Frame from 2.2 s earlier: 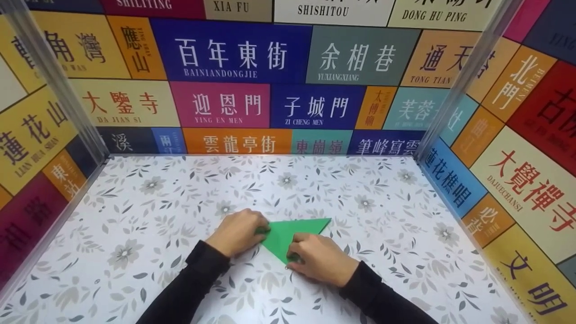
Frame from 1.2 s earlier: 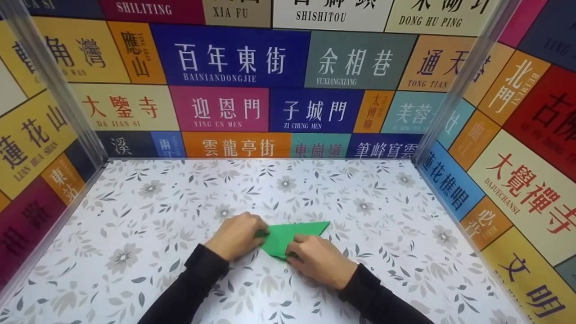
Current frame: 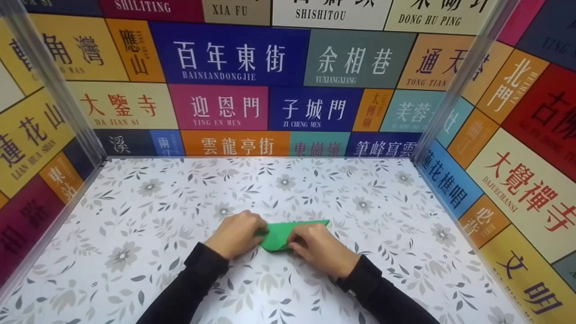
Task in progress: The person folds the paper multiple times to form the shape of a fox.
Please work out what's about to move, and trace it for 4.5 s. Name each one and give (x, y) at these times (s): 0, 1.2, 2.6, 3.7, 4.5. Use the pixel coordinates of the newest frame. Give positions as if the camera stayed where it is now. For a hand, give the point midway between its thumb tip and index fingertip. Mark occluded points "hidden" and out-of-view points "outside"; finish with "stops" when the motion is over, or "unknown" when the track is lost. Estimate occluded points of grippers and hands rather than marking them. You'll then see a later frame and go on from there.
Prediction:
right hand: (294, 240) (291, 225) (290, 221) (292, 254) (292, 253)

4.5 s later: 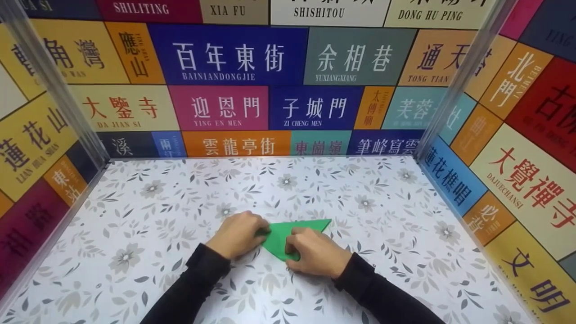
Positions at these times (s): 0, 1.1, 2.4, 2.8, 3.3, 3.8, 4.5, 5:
right hand: (294, 253) (295, 232) (293, 220) stops

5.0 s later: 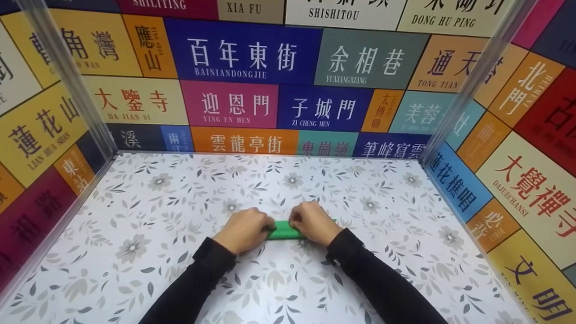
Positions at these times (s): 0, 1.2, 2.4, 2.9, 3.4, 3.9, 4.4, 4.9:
left hand: (278, 227) (290, 230) (284, 233) (280, 234) (275, 235) (273, 234) (285, 233) (286, 235)

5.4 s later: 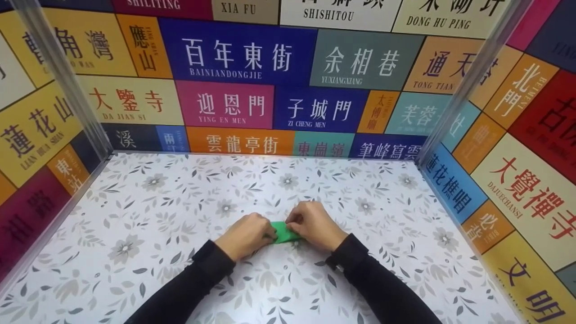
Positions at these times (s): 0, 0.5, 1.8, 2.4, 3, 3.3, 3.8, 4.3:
right hand: (292, 221) (287, 234) (291, 236) (292, 236) (300, 236) (306, 235) (318, 234) (320, 234)

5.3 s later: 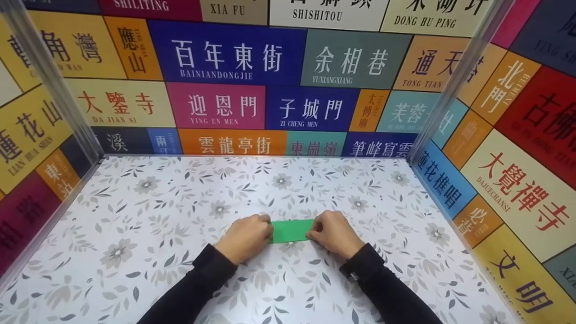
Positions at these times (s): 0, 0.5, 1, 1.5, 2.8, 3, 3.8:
right hand: (315, 230) (321, 219) stops

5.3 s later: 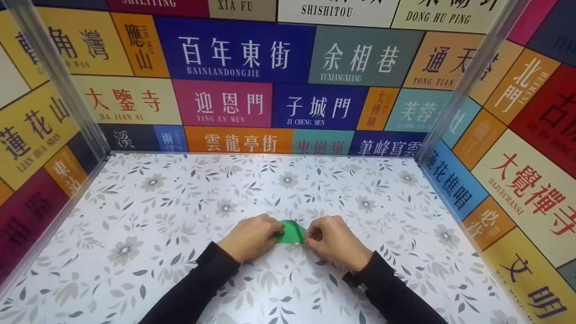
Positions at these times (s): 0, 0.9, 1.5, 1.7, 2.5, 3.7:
right hand: (311, 237) (305, 243) (303, 247) (303, 248) stops

